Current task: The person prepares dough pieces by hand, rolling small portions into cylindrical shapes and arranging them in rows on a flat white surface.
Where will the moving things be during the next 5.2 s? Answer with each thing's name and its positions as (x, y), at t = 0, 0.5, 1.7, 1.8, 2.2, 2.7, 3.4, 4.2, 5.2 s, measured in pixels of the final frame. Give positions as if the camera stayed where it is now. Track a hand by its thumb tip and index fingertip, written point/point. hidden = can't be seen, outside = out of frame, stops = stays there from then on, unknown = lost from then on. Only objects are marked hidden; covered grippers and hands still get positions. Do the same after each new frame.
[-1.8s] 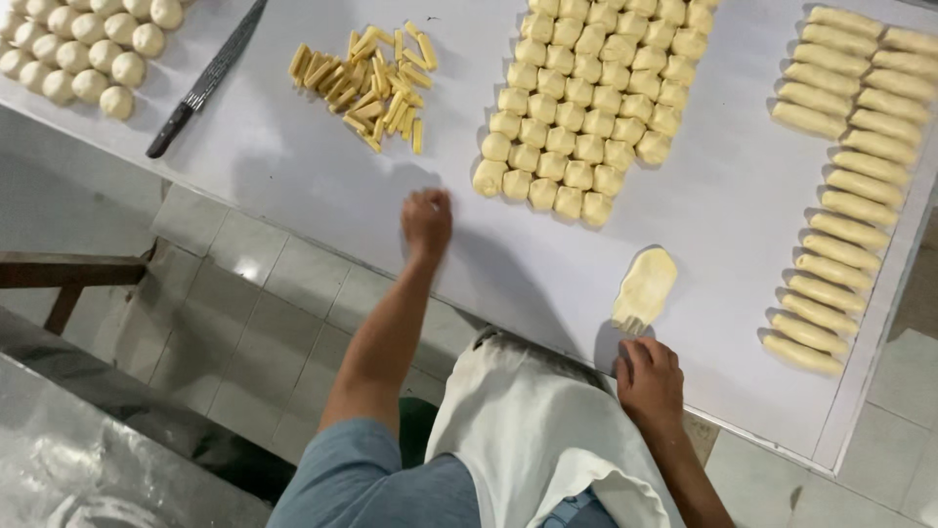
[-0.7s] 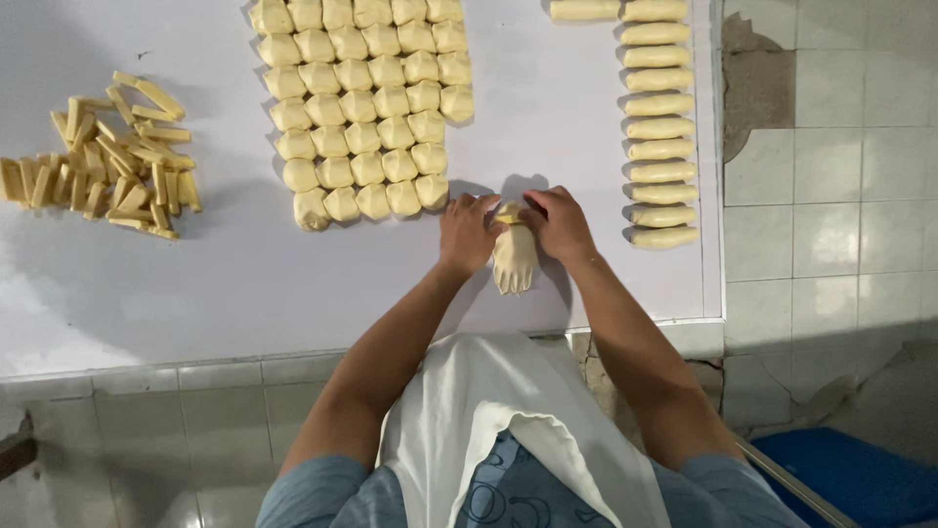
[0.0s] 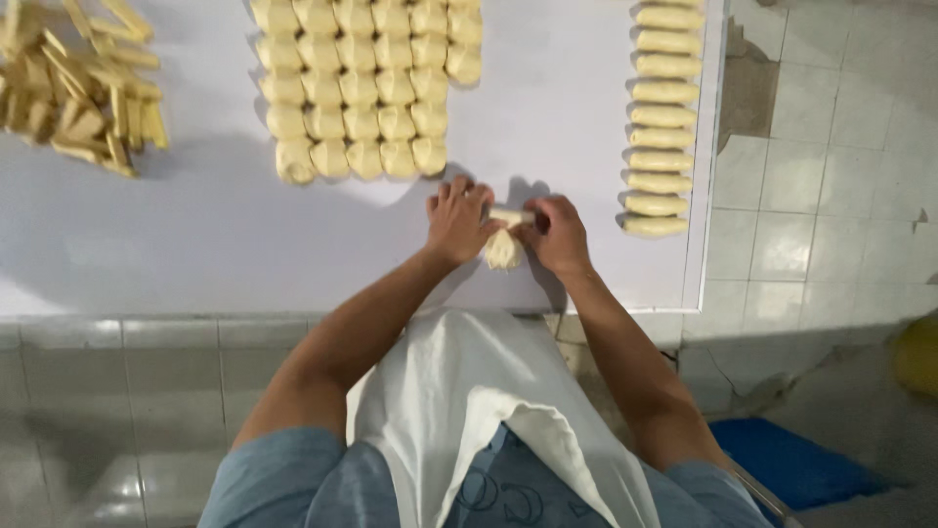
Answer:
pale yellow dough piece: (506, 235) (501, 240) (516, 217) (513, 216) (504, 210) (505, 208) (559, 115) (568, 46) outside
pale yellow dough piece: (463, 65) (463, 65) (463, 65) (463, 65) (463, 65) (463, 65) (463, 65) (463, 65) (426, 37)
left hand: (502, 226)/(490, 200) (501, 246)/(501, 223) (441, 283)/(430, 243) (437, 287)/(422, 246) (412, 286)/(384, 243) (444, 246)/(450, 219) (526, 138)/(528, 117) (521, 91)/(522, 58) (371, 233)/(374, 219)
right hand: (513, 230)/(526, 207) (510, 247)/(519, 223) (491, 233)/(530, 188) (492, 160)/(542, 118) (465, 244)/(500, 198) (458, 236)/(493, 189) (566, 141)/(570, 120) (567, 89)/(579, 56) (443, 60)/(441, 33)

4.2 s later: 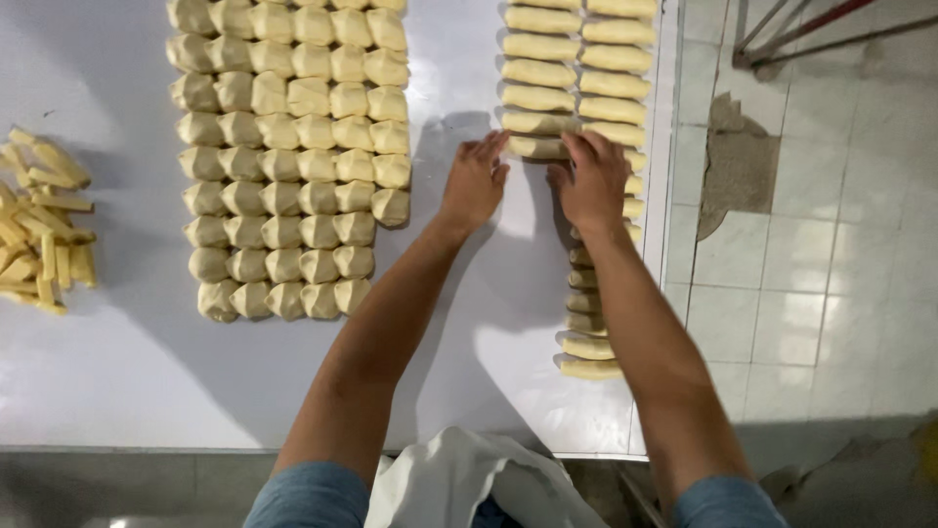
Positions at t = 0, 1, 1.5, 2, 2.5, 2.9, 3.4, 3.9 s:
pale yellow dough piece: (538, 147) (547, 82) stops
pale yellow dough piece: (390, 207) (383, 141) (467, 296) (466, 299) (466, 298) (493, 292) (464, 291) (464, 291)
left hand: (505, 168)/(507, 135) (329, 328)/(334, 311) (436, 326)/(446, 309) (478, 346)/(478, 314) (471, 339)/(478, 324) (479, 356)/(489, 323) (119, 180)/(119, 171) (85, 174)/(74, 159)
right hand: (553, 170)/(565, 138) (419, 141)/(419, 113) (484, 278)/(518, 273) (452, 219)/(488, 173) (487, 265)/(492, 258) (479, 357)/(484, 330) (491, 352)/(495, 334) (489, 345)/(498, 327)

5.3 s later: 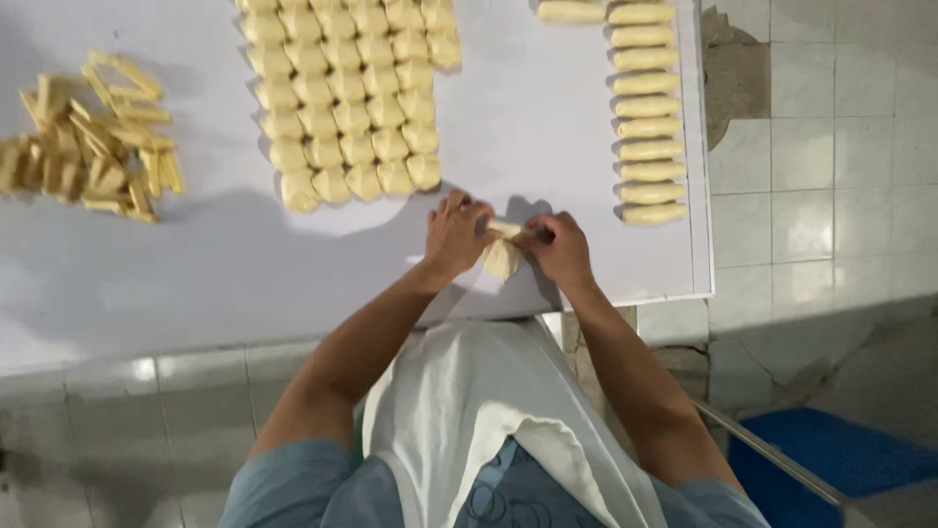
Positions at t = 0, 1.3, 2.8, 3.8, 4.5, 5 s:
pale yellow dough piece: (503, 245) (492, 274) (465, 205) (585, 168) (637, 4) outside
left hand: (497, 238)/(491, 217) (495, 279)/(499, 259) (424, 286)/(409, 254) (537, 209)/(534, 190) (556, 94)/(542, 63) (545, 86)/(535, 55)
right hand: (516, 238)/(528, 225) (512, 283)/(525, 259) (457, 170)/(496, 125) (579, 206)/(577, 191) (599, 97)/(599, 79) (595, 73)/(598, 52)

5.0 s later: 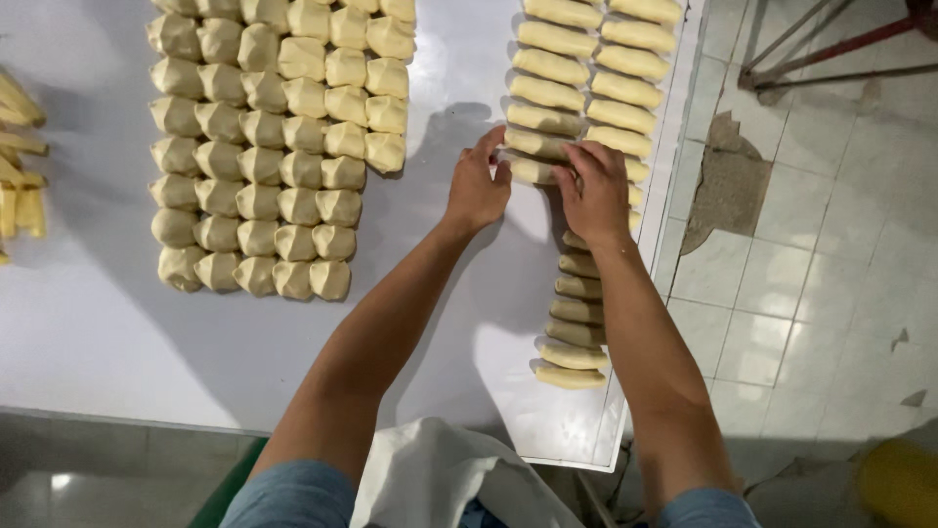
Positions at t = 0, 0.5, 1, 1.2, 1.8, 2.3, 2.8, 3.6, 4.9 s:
pale yellow dough piece: (533, 172) (509, 186) (492, 151) stops
pale yellow dough piece: (385, 151) (385, 151) (385, 151) (385, 151) (398, 243) (393, 304) (387, 306) (419, 290) (399, 327)
left hand: (504, 165)/(500, 129) (504, 175)/(498, 141) (398, 328)/(403, 307) (333, 337)/(337, 316) (299, 329)/(306, 315) (395, 345)/(408, 310) (403, 347)/(406, 327) (309, 319)/(309, 320) (399, 286)/(399, 264)
right hand: (556, 168)/(564, 146) (535, 148)/(562, 106) (535, 115)/(567, 70) (456, 115)/(461, 78) (399, 240)/(426, 240) (382, 263)/(409, 219) (373, 255)/(370, 239) (417, 370)/(418, 345) (423, 289)/(435, 274)

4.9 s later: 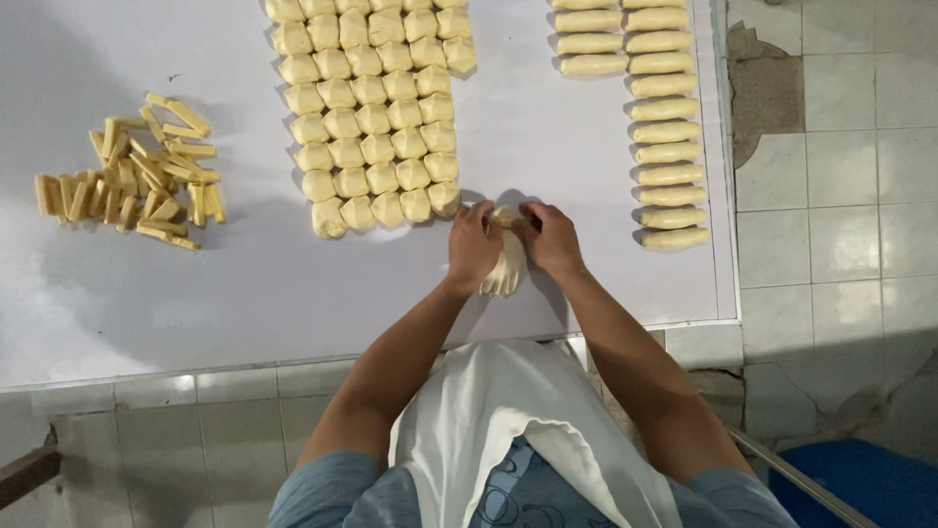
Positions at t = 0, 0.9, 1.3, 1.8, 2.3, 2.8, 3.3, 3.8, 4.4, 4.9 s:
pale yellow dough piece: (503, 257) (480, 258) (482, 258) (481, 260) (482, 261) (501, 266) (495, 191) (468, 234) (488, 262) (523, 240)
left hand: (495, 223)/(490, 206) (493, 239)/(490, 217) (495, 247)/(497, 224) (499, 265)/(491, 242) (496, 274)/(496, 252) (505, 287)/(498, 238) (444, 308)/(421, 271) (409, 314)/(383, 283) (472, 277)/(475, 249) (498, 265)/(497, 252)
right hand: (516, 221)/(522, 209) (505, 243)/(521, 223) (511, 252)/(524, 232) (506, 260)/(518, 240) (509, 275)/(519, 250) (537, 278)/(541, 249) (488, 159)/(528, 117) (457, 262)/(481, 215) (527, 275)/(577, 242) (539, 263)/(538, 247)

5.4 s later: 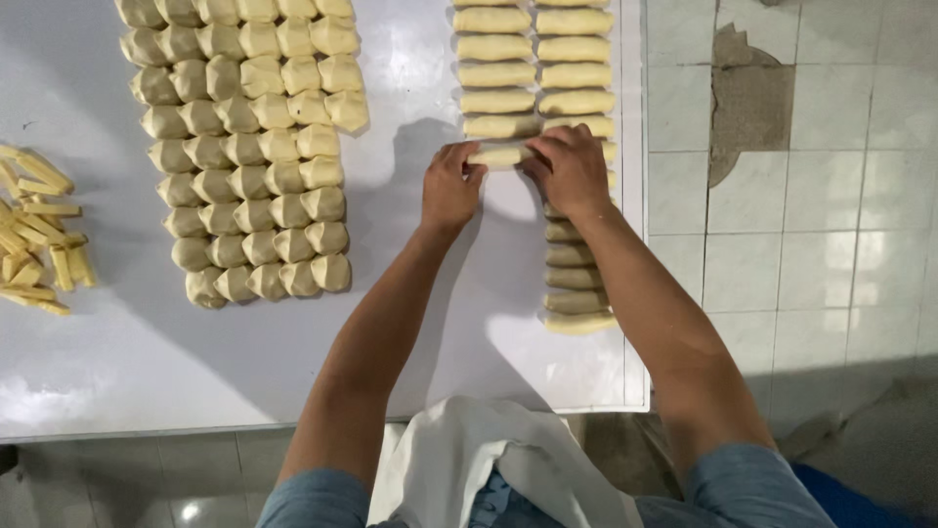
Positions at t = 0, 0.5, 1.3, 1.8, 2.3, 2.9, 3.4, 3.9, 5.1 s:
pale yellow dough piece: (500, 155) (480, 152) (408, 143) stops
pale yellow dough piece: (349, 110) (349, 110) (307, 77) (386, 263) (376, 262) (387, 258) (402, 241) (403, 256) (396, 270)
yellow cheese stick: hidden hidden hidden hidden hidden hidden hidden (8, 204) (399, 236)
left hand: (484, 167)/(476, 146) (468, 167)/(457, 145) (328, 312)/(329, 294) (314, 316)/(318, 306) (405, 314)/(407, 276) (402, 307)/(404, 296) (390, 336)/(391, 309) (72, 211)/(42, 204) (392, 247)/(392, 234)
right hand: (528, 163)/(529, 145) (510, 179)/(516, 143) (345, 89)/(324, 53) (405, 251)/(427, 246) (365, 215)/(380, 163) (399, 225)/(402, 216) (422, 314)/(418, 291) (404, 325)/(405, 306) (410, 236)/(416, 228)

